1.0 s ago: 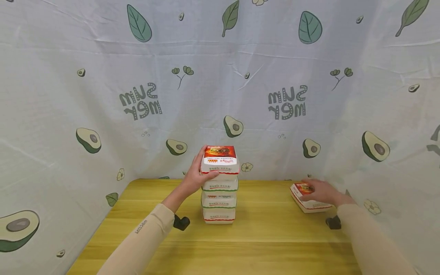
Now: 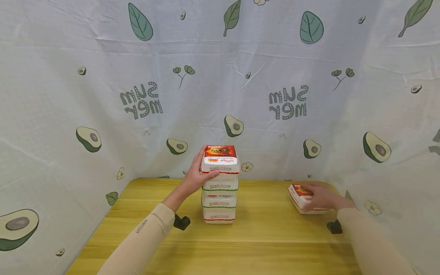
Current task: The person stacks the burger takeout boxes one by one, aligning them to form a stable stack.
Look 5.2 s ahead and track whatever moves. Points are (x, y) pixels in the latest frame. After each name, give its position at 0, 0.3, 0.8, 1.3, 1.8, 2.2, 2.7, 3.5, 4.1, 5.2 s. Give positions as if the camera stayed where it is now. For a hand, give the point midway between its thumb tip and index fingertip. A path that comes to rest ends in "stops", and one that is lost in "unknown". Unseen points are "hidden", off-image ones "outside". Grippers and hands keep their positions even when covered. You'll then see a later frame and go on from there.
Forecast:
red and white burger box: (308, 199) (307, 200) (307, 201) (307, 201) (307, 201) (306, 201) (306, 200) (301, 192) (298, 186) (286, 175)
right hand: (312, 200) (314, 201) (312, 201) (311, 202) (312, 202) (312, 202) (312, 202) (309, 195) (305, 189) (295, 178)

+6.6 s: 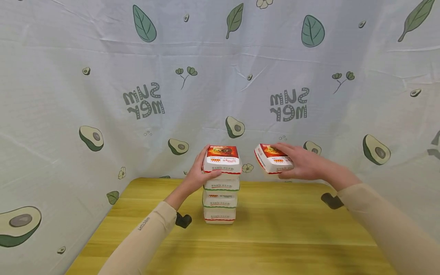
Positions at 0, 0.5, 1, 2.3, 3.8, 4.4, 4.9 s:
red and white burger box: (274, 160) (268, 152) (260, 146) (238, 142) (224, 143) stops
right hand: (283, 162) (276, 154) (268, 148) (243, 142) (229, 143) stops

